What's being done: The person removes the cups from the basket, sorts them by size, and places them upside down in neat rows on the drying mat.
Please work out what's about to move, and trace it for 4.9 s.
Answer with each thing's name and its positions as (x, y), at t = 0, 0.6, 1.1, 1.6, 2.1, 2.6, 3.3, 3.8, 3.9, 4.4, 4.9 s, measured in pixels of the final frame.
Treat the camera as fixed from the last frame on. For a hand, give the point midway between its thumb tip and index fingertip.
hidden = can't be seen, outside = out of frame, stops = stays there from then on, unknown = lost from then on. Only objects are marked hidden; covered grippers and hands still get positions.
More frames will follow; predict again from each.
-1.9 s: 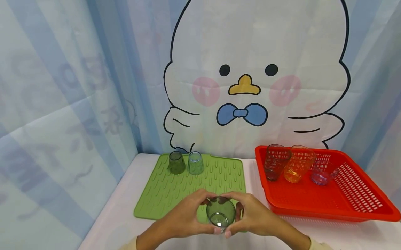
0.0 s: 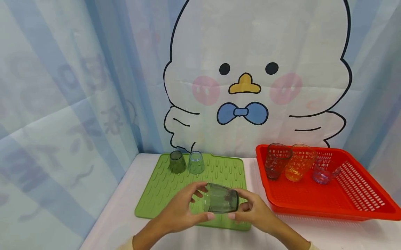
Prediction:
small dark green glass: (221, 199) (218, 201) (220, 200) (221, 191) (213, 179) (214, 170) (215, 163) stops
left hand: (212, 196) (207, 201) (183, 205) (160, 201) (153, 205) stops
right hand: (228, 201) (228, 199) (229, 196) (227, 186) (217, 174) (215, 164) (214, 158) (216, 157) stops

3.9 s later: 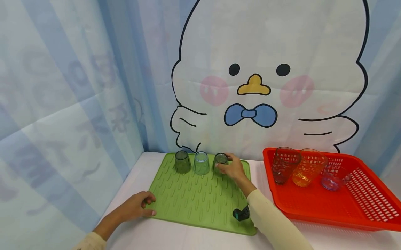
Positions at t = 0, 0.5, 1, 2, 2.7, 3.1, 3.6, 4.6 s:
right hand: (221, 158) (222, 158) (225, 159) (237, 201) (310, 168) (330, 166) (342, 167) (343, 172)

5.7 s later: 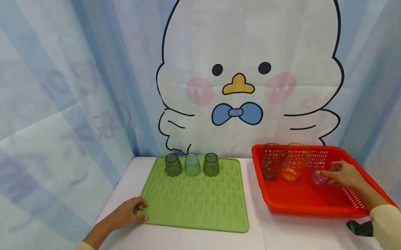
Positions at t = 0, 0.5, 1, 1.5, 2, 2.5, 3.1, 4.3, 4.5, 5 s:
small clear blue glass: (322, 173) (326, 173) (319, 172) (297, 179) (258, 198) (235, 213) (228, 219) (223, 213) stops
left hand: (150, 211) (150, 211) (156, 207) (179, 203) (201, 200) (219, 211) (228, 218) (223, 211) (221, 208) (217, 207)
right hand: (326, 167) (330, 167) (322, 167) (301, 175) (260, 195) (236, 211) (231, 218) (218, 224) (222, 221) (231, 213)

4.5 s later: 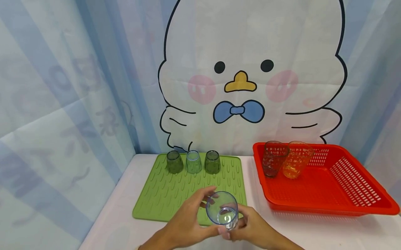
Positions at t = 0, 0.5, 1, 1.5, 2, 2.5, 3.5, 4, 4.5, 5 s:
small clear blue glass: (222, 210) (224, 209) (223, 209) (221, 202) (225, 185) (225, 177) (231, 166) stops
left hand: (222, 205) (219, 204) (216, 210) (202, 203) (173, 202) (159, 202) (156, 205) stops
right hand: (223, 218) (232, 210) (231, 204) (228, 194) (228, 179) (226, 169) (231, 159) (233, 157) (233, 158) (239, 167)

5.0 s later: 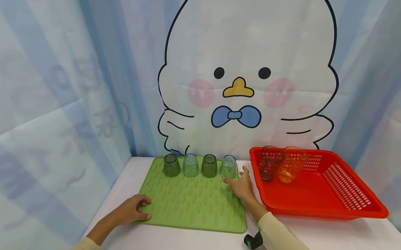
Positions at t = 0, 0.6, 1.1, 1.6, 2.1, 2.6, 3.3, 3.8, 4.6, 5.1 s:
tall yellow glass: (293, 165) (293, 165) (293, 165) (293, 165) (293, 166) (295, 169) (309, 173) (295, 174) (247, 203) (228, 214)
left hand: (153, 209) (153, 209) (153, 209) (153, 209) (153, 209) (153, 209) (159, 206) (181, 197) (213, 201) (224, 212)
right hand: (236, 171) (234, 200) (291, 151) (300, 151) (298, 156) (299, 159) (312, 160) (300, 163) (251, 196) (234, 209)

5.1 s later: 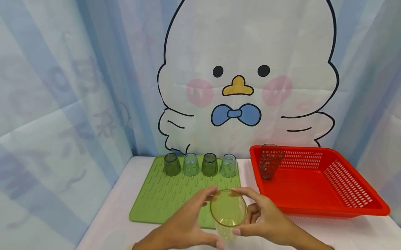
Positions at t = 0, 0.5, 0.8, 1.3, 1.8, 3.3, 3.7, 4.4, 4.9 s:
tall yellow glass: (227, 212) (222, 217) (221, 216) (222, 209) (225, 213) (228, 207) (226, 209) (224, 212) (219, 213)
left hand: (223, 211) (224, 216) (224, 214) (224, 209) (226, 212) (210, 207) (209, 211) (200, 212) (178, 209)
right hand: (233, 207) (228, 214) (230, 210) (226, 222) unknown

